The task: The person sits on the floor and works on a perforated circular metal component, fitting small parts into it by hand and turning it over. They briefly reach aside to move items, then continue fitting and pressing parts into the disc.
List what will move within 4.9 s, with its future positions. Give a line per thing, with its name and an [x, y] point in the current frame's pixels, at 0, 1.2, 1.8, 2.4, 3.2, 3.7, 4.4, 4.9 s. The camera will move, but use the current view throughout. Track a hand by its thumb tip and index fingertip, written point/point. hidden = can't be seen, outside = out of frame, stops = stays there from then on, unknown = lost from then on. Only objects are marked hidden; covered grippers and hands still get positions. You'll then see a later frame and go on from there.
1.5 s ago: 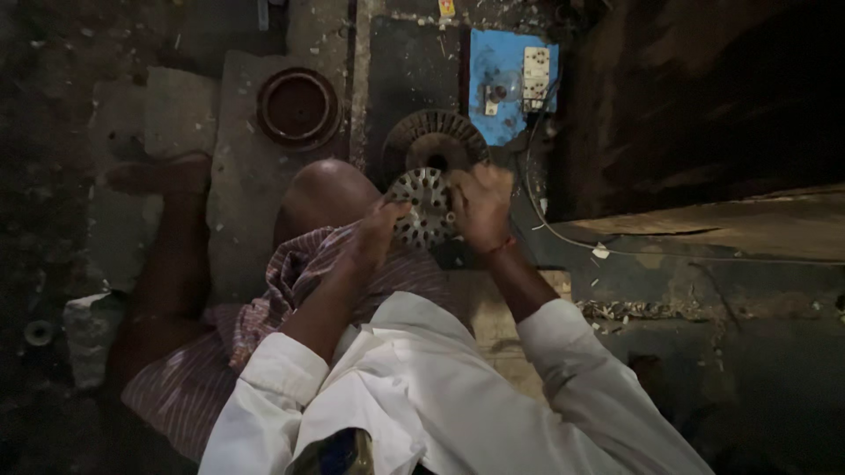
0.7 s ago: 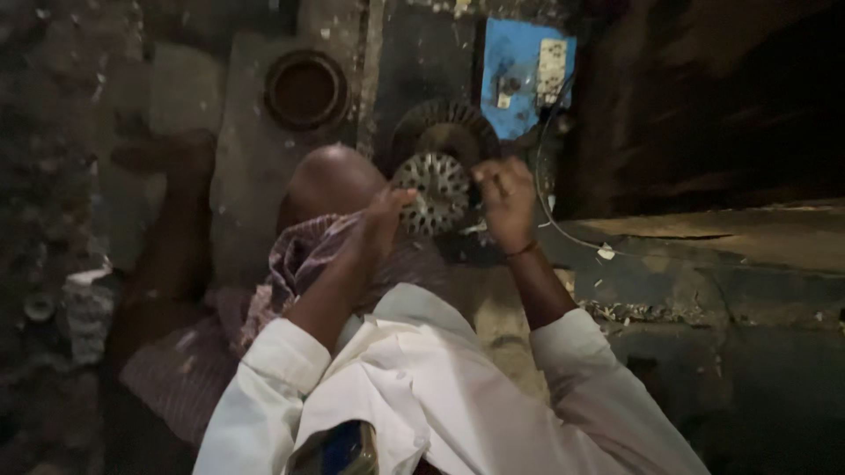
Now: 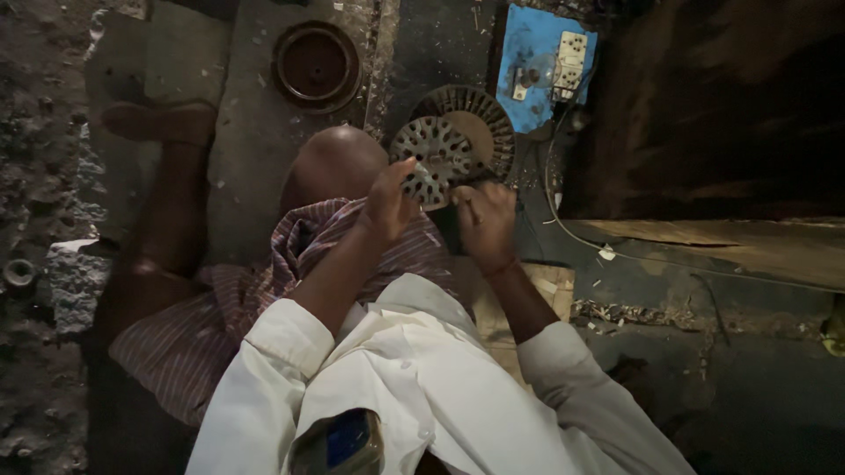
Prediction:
thin dark metal hand tool: [467, 182] [449, 179] [447, 179] [439, 177] [449, 174] [455, 172] stops
left hand: [411, 159]/[432, 159] [409, 163]/[418, 168] [411, 163]/[424, 168] [419, 167]/[430, 160] [424, 182]/[425, 157] [412, 164]/[426, 170] [409, 161]/[426, 165] [404, 162]/[425, 163]
right hand: [462, 197]/[457, 195] [442, 200]/[439, 189] [439, 202]/[439, 197] [433, 194]/[430, 185] [432, 203]/[433, 195] [466, 187]/[460, 189] [459, 190]/[458, 193] [452, 200]/[449, 199]

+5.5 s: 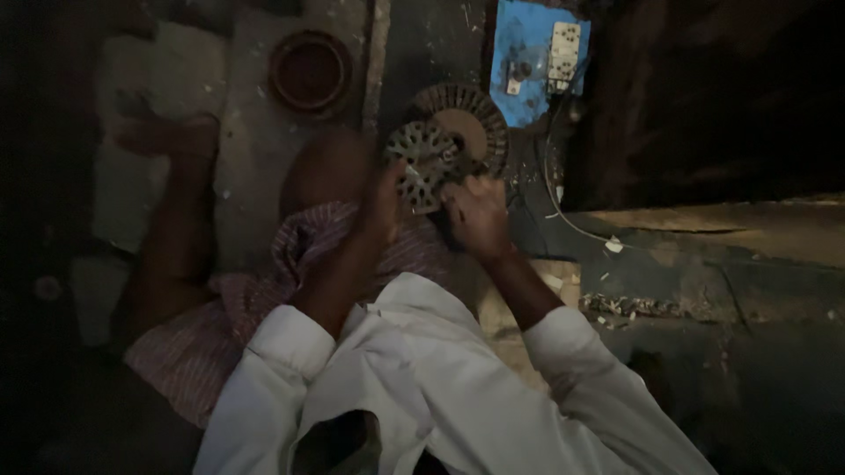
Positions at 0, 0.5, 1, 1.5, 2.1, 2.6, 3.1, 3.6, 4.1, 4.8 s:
right hand: [452, 198]/[449, 196] [449, 204]/[445, 203] [450, 198]/[447, 195] [451, 194]/[447, 190] [449, 195]/[447, 197] [450, 201]/[447, 200] [457, 183]/[452, 183] [444, 192]/[443, 181] [432, 191]/[428, 183] [451, 197]/[448, 189]

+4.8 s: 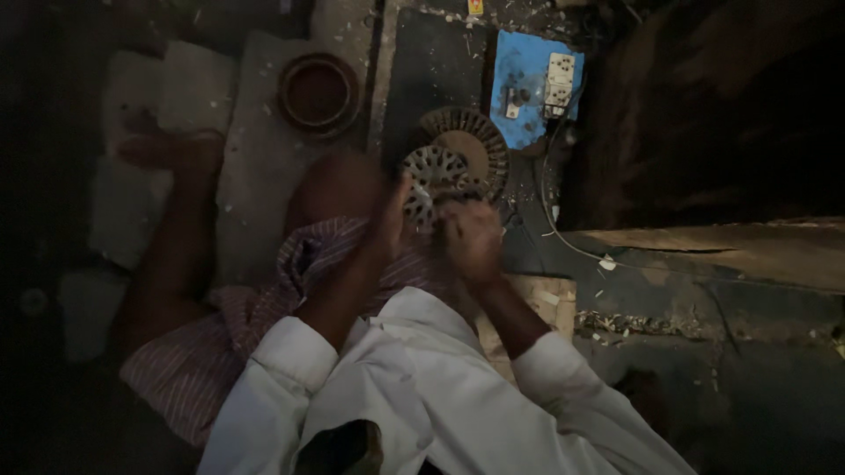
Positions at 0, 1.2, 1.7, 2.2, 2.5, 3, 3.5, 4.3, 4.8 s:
perforated silver metal disc: [432, 186] [427, 195] [428, 198] [427, 200] [427, 203] [428, 204] [434, 203] [439, 210] [440, 209]
left hand: [402, 176]/[424, 179] [410, 189]/[414, 191] [412, 194]/[419, 205] [412, 193]/[417, 198] [413, 198]/[418, 196] [416, 196]/[424, 187] [422, 198]/[430, 196] stops
right hand: [451, 215]/[448, 207] [466, 188]/[464, 190] [463, 184]/[462, 174] [461, 193]/[455, 183] [459, 177]/[455, 171] [450, 176]/[445, 168] [450, 186]/[446, 176] [450, 189]/[438, 178] [456, 202]/[442, 193]

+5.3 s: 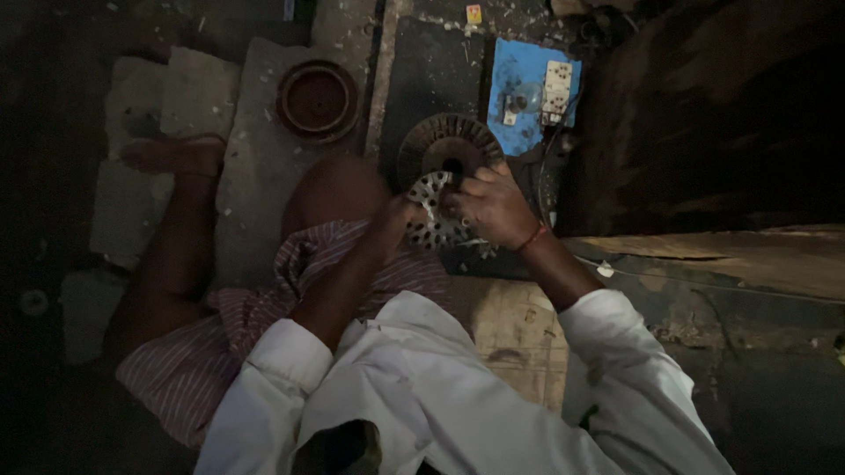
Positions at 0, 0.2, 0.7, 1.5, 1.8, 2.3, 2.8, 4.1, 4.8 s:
perforated silver metal disc: [437, 211] [434, 211] [432, 197] [425, 185] [424, 181] [418, 187] [453, 208] stops
left hand: [423, 208]/[431, 206] [422, 203]/[430, 202] [421, 203]/[427, 195] [420, 202]/[425, 186] [415, 196]/[425, 199] [408, 197]/[412, 201] [452, 214]/[456, 182] stops
right hand: [460, 211]/[446, 197] [454, 210]/[444, 198] [467, 207]/[462, 198] [431, 202]/[430, 195] [429, 203]/[428, 199] [466, 198]/[463, 195] [474, 192]/[473, 189] [472, 207]/[465, 201] [477, 205]/[469, 196]

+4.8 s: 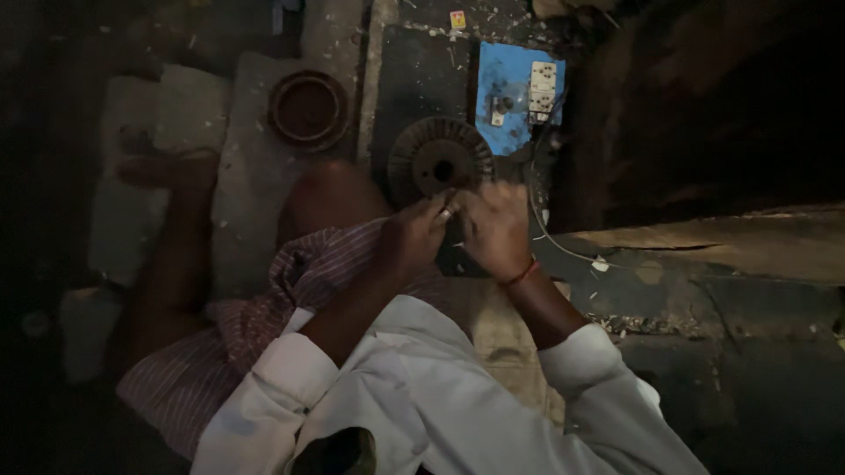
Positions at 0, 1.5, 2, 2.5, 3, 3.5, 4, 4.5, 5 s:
perforated silver metal disc: [449, 208] [444, 179] [445, 170] stops
thin dark metal hand tool: hidden [497, 213] [501, 209] [525, 226] [530, 251] [519, 259] [511, 267] hidden hidden
left hand: [444, 217]/[449, 188] [437, 165]/[421, 158] [448, 238]/[461, 210] unknown
right hand: [469, 205]/[461, 197] [508, 221]/[504, 215] [510, 210]/[510, 209] [529, 230]/[528, 227] [531, 256]/[528, 250] [521, 261]/[520, 256] [511, 267]/[514, 261] [481, 308]/[482, 301] [489, 292]/[492, 285]

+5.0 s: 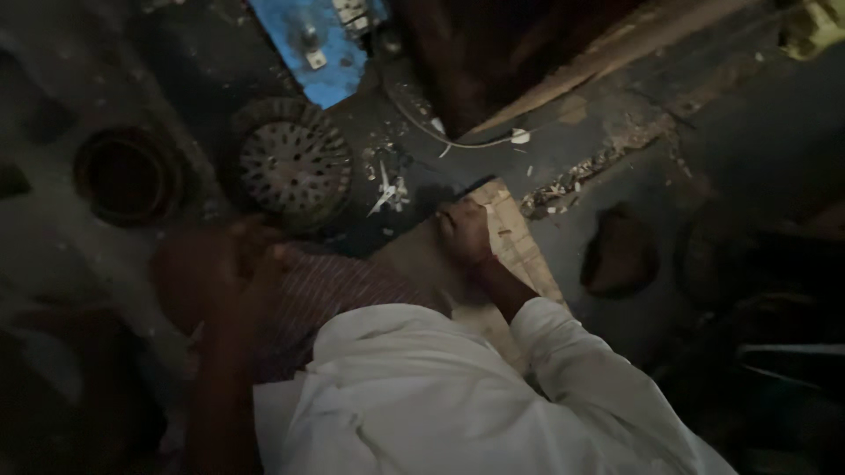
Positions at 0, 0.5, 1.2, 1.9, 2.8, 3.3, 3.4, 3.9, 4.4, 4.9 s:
perforated silver metal disc: [288, 166] [288, 166] [358, 168] [261, 131] [343, 171] [371, 178] [372, 175] [342, 153] [255, 88] [244, 78]
large dark slotted metal wheel: [291, 162] [291, 162] [291, 162] [291, 162] [291, 162] [350, 175] [353, 174] [328, 151] [251, 91] [246, 83]
left hand: [281, 244]/[264, 215] [235, 225]/[211, 200] [373, 183]/[361, 163] [251, 149]/[250, 144] [352, 188]/[318, 148] [302, 171]/[295, 174] [311, 163]/[307, 171] [273, 138]/[267, 142] [169, 54]/[179, 62] [158, 179]/[161, 178]
right hand: [443, 216]/[442, 209] [450, 174]/[447, 158] [459, 192]/[458, 171] [466, 177]/[470, 156] [416, 53]/[403, 42] [428, 164]/[412, 171] [424, 154]/[407, 166] [376, 133]/[371, 150] [308, 73]/[308, 82] [408, 236]/[405, 221]

